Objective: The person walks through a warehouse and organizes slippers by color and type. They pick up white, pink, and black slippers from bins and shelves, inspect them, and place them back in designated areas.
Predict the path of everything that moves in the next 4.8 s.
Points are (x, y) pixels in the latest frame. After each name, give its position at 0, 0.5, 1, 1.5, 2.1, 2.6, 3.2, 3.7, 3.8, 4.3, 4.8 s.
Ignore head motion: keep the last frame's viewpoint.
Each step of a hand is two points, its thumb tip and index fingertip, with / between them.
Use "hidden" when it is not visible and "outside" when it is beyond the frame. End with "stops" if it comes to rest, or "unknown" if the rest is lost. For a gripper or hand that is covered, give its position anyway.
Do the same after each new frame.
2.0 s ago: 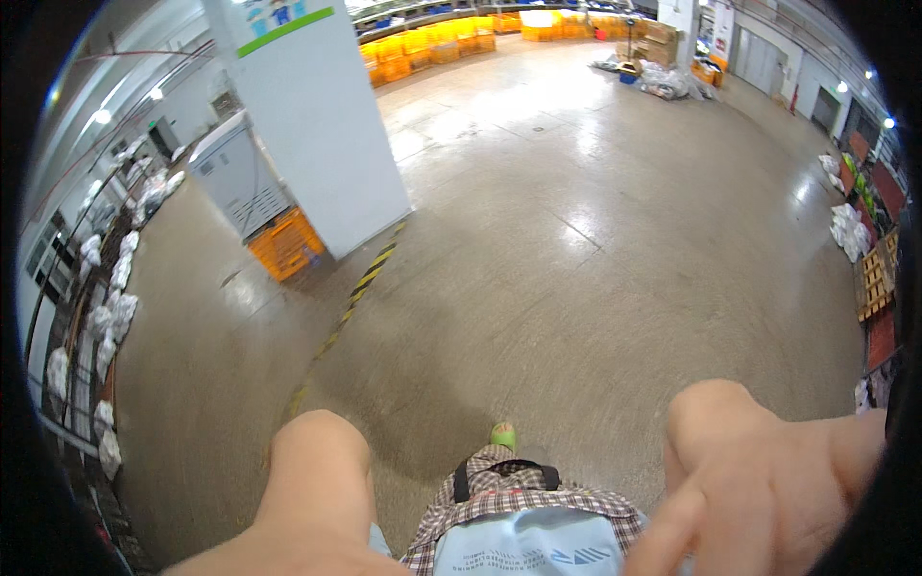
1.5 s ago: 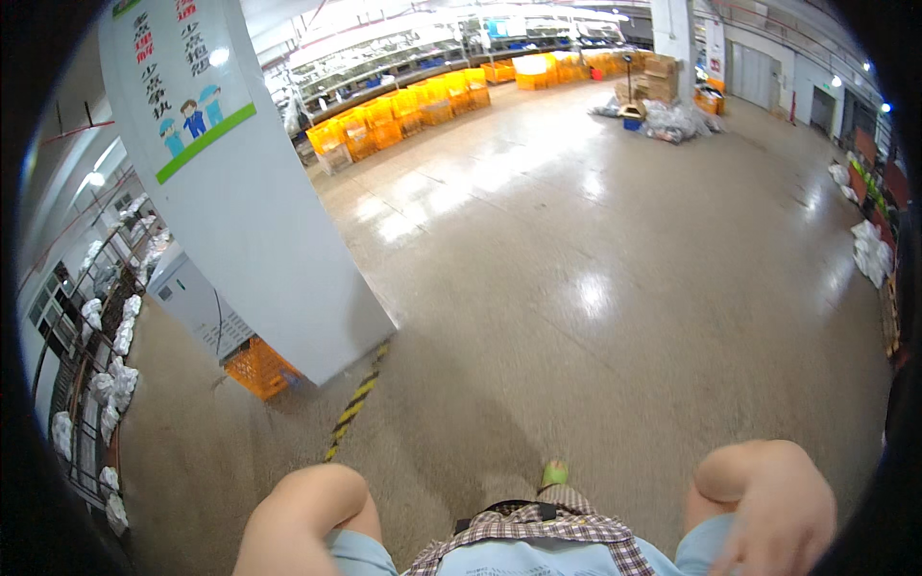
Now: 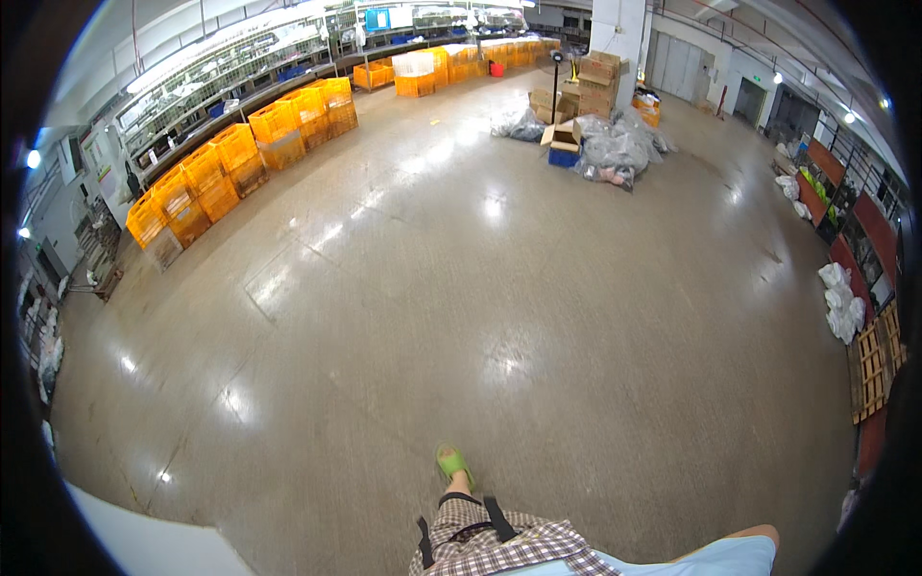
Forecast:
left hand: (419, 531)/(422, 524) (424, 283)/(428, 287) (390, 199)/(390, 207) (411, 130)/(412, 139) (411, 101)/(410, 106) (407, 87)/(407, 92) (381, 113)/(381, 115) (420, 74)/(419, 77) (421, 77)/(420, 79) (421, 81)/(420, 83) (442, 74)/(441, 76)
right hand: (520, 517)/(508, 506) (501, 331)/(497, 337) (458, 187)/(452, 200) (419, 147)/(415, 153) (420, 107)/(419, 110) (428, 94)/(427, 99) (427, 79)/(427, 83) (436, 72)/(435, 76) (438, 70)/(437, 74) (446, 60)/(446, 61) (464, 57)/(464, 58)

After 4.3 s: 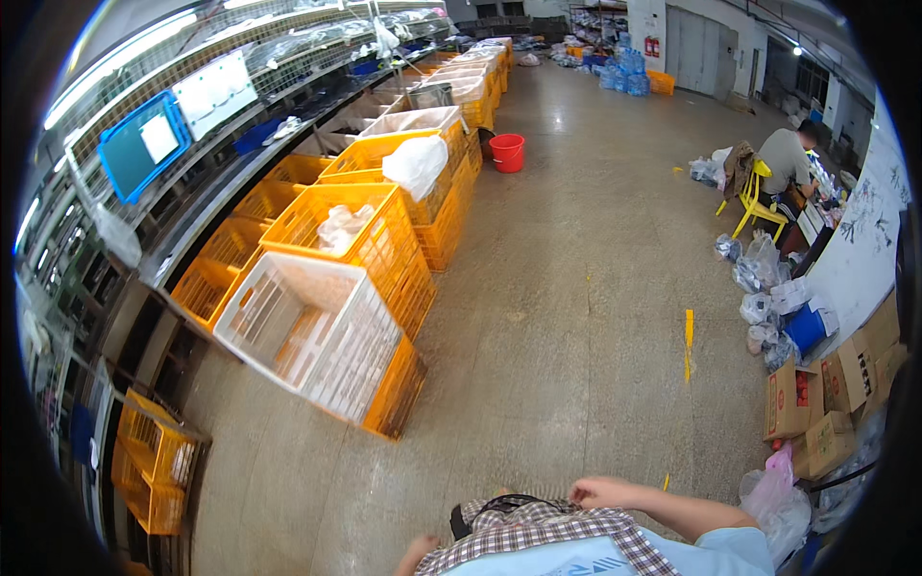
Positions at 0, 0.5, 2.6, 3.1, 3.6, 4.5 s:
left hand: (436, 538)/(433, 543) (455, 367)/(453, 370) unknown
right hand: (578, 506)/(571, 500) (567, 296)/(564, 300) (580, 103)/(582, 106) (560, 90)/(561, 93) (555, 77)/(556, 79) (551, 73)/(552, 75)

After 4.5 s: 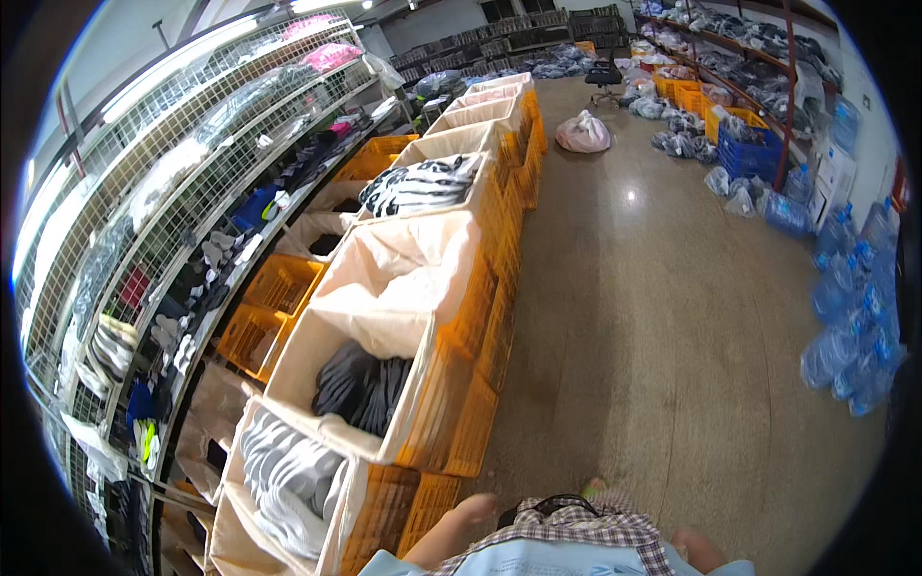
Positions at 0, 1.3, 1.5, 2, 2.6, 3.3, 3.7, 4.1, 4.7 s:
left hand: (496, 510)/(494, 509) (591, 121)/(589, 121) (592, 107)/(590, 108) (595, 91)/(594, 94) (636, 114)/(635, 119) (652, 172)/(652, 176) (670, 269)/(671, 276) (673, 436)/(676, 443) unknown
right hand: (670, 539)/(672, 540) (592, 118)/(589, 121) (592, 103)/(591, 106) (597, 95)/(595, 97) (634, 112)/(633, 113) (650, 162)/(652, 167) (669, 247)/(673, 256) (679, 424)/(680, 431) unknown

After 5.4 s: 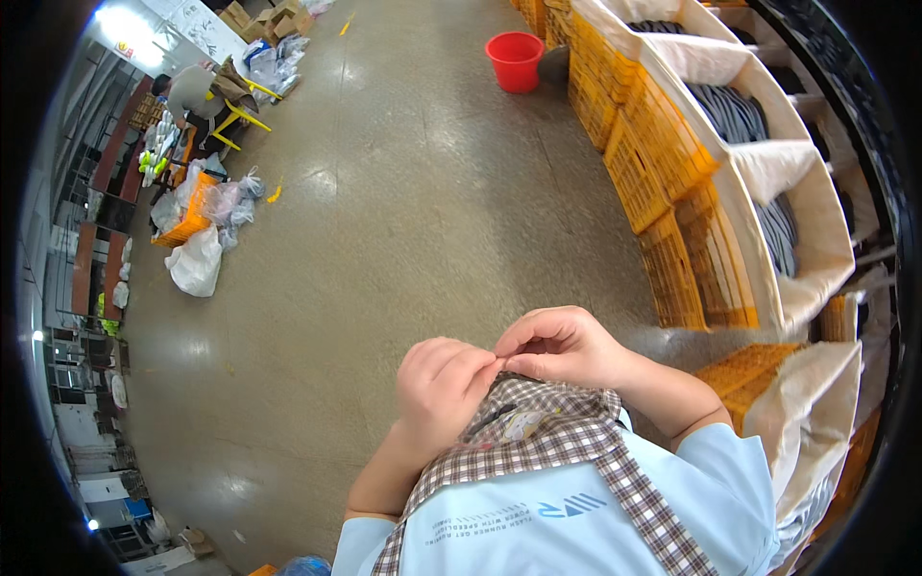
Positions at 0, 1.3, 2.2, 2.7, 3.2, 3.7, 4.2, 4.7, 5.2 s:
white woven sack: outside outside outside outside outside outside outside outside (410, 158)
left hand: (497, 376)/(486, 377) outside outside outside outside outside outside outside (511, 77)/(527, 86)
right hand: (514, 376)/(503, 366) outside outside outside outside outside outside (387, 8)/(396, 12) (292, 150)/(313, 167)

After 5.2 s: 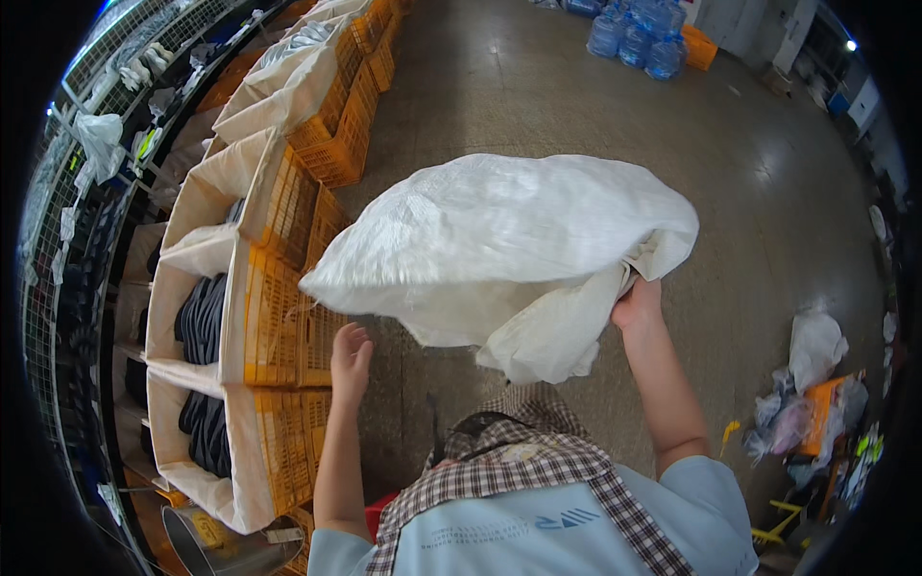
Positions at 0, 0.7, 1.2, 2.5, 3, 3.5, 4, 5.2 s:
white woven sack: (504, 245) (510, 58) (488, 18) outside outside outside outside outside
left hand: (367, 346)/(357, 329) (368, 253)/(368, 257) (416, 60)/(414, 56) outside outside outside outside outside
right hand: (648, 241)/(620, 233) (556, 42)/(545, 49) outside/(526, 6) outside outside outside outside outside

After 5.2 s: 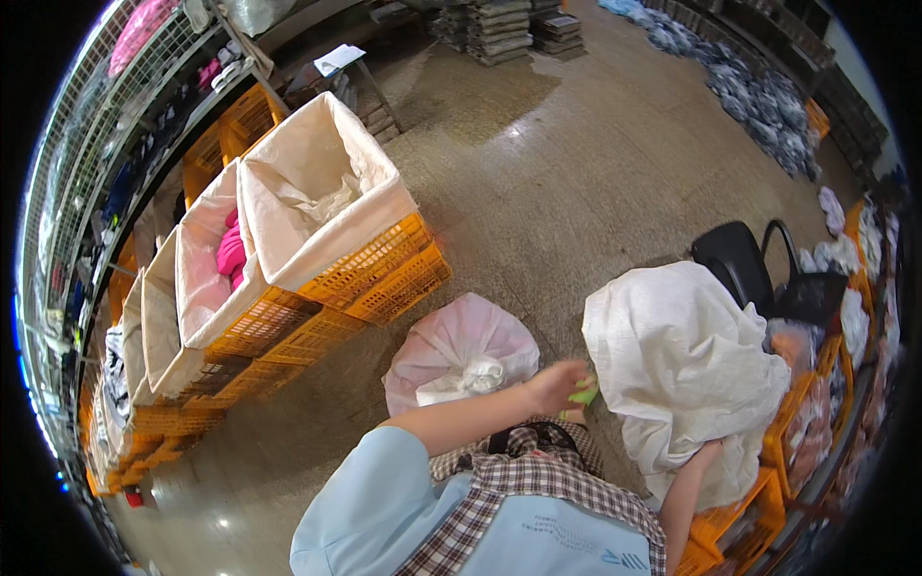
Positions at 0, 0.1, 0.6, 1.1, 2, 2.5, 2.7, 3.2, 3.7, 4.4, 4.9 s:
white woven sack: (684, 367) (687, 329) (600, 123) (514, 37) (271, 69) (242, 135) (242, 127) (234, 118) stops
left hand: (582, 360)/(587, 365) (582, 312)/(580, 310) (587, 186)/(599, 191) (515, 75)/(516, 74) (284, 78)/(271, 86) (286, 108)/(279, 119) (276, 112)/(273, 126) (251, 143)/(246, 155) (231, 156)/(228, 163) (252, 131)/(258, 128) (261, 188)/(263, 188)
right hand: (719, 416)/(711, 408) (730, 371)/(729, 368) (601, 197)/(590, 190) (535, 89)/(526, 78) (279, 74)/(268, 87) (235, 121)/(239, 126) (240, 114)/(245, 118) (240, 124)/(245, 127) (221, 65)/(221, 65) (256, 41)/(260, 43) (259, 44)/(261, 45)

